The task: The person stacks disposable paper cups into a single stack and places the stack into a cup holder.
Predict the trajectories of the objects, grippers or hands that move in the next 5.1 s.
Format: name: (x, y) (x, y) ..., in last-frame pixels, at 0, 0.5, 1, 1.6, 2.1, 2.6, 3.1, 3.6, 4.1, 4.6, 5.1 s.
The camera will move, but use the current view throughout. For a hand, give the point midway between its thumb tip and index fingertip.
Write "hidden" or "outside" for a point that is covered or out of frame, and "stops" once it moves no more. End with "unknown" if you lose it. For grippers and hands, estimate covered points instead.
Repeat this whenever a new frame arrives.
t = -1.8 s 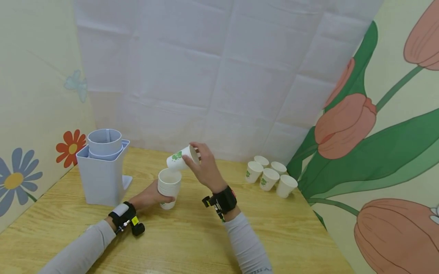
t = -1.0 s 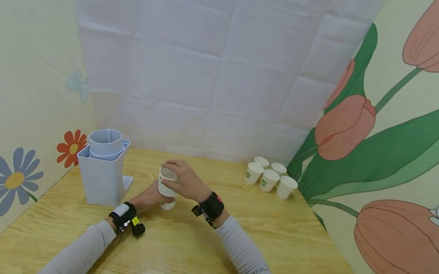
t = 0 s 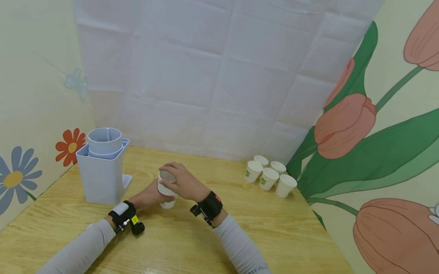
white paper cup with green logo: (252, 171) (252, 171) (252, 171) (252, 171) (252, 171) (252, 171) (255, 170) (253, 171) (241, 175) (229, 183) (224, 187)
right hand: (168, 176) (168, 176) (168, 176) (186, 162) (216, 158) (244, 157) (253, 162) (251, 163) (241, 169) (231, 171) (225, 178)

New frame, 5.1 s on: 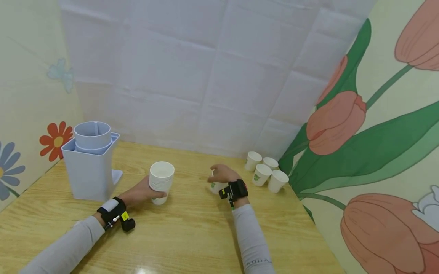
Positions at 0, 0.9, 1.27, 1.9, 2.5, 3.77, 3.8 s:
white paper cup with green logo: (217, 183) (202, 166) (195, 158) (177, 160) (163, 167) (158, 173) (158, 173)
right hand: (218, 174) (210, 153) (207, 146) (191, 156) (171, 156) (155, 169) (155, 168)

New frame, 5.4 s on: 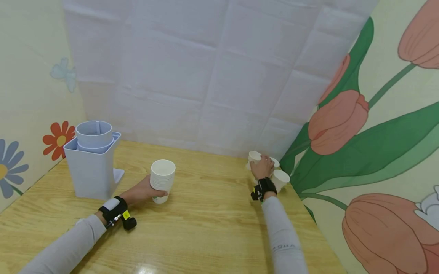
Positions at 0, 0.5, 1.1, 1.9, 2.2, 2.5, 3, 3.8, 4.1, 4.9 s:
white paper cup with green logo: (263, 174) (263, 174) (250, 179) (209, 188) (195, 173) (188, 152) (167, 159) (157, 170) (158, 170) hidden
right hand: (265, 158) (267, 165) (254, 168) (212, 175) (201, 161) (197, 141) (175, 147) (160, 165) (163, 165) (232, 157)

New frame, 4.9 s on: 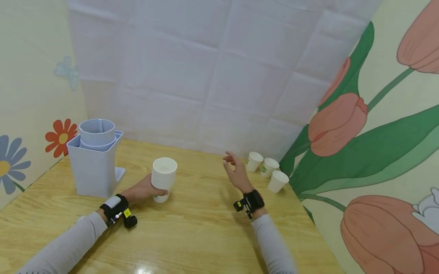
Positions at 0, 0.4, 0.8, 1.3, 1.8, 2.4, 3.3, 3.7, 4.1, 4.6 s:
white paper cup with green logo: (278, 181) (278, 181) (277, 182) (274, 182) (268, 183) (233, 179) (200, 174) (195, 155) (179, 157) (166, 162)
right hand: (233, 157) (270, 155) (281, 165) (283, 171) (275, 174) (239, 169) (208, 162) (210, 142) (195, 143) (177, 154)

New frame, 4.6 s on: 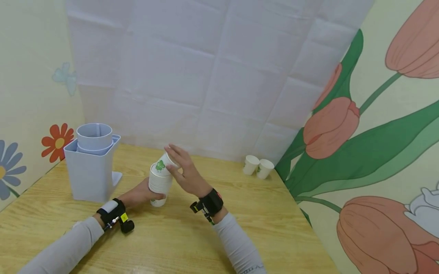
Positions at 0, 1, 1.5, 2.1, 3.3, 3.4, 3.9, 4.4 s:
white paper cup with green logo: (164, 164) (157, 170) hidden hidden hidden hidden hidden hidden
right hand: (174, 157) (163, 169) (184, 157) (221, 154) (254, 157) (254, 158) (254, 158) (253, 161)

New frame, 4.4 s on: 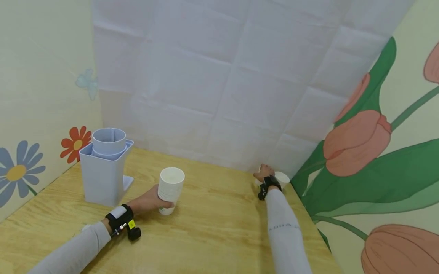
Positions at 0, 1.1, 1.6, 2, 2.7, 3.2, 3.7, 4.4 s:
white paper cup with green logo: (261, 176) (251, 179) (248, 183) (237, 190) (211, 183) (202, 163) (179, 170) (170, 175)
right hand: (267, 172) (258, 174) (254, 178) (243, 182) (219, 174) (216, 155) (195, 162) (184, 168)

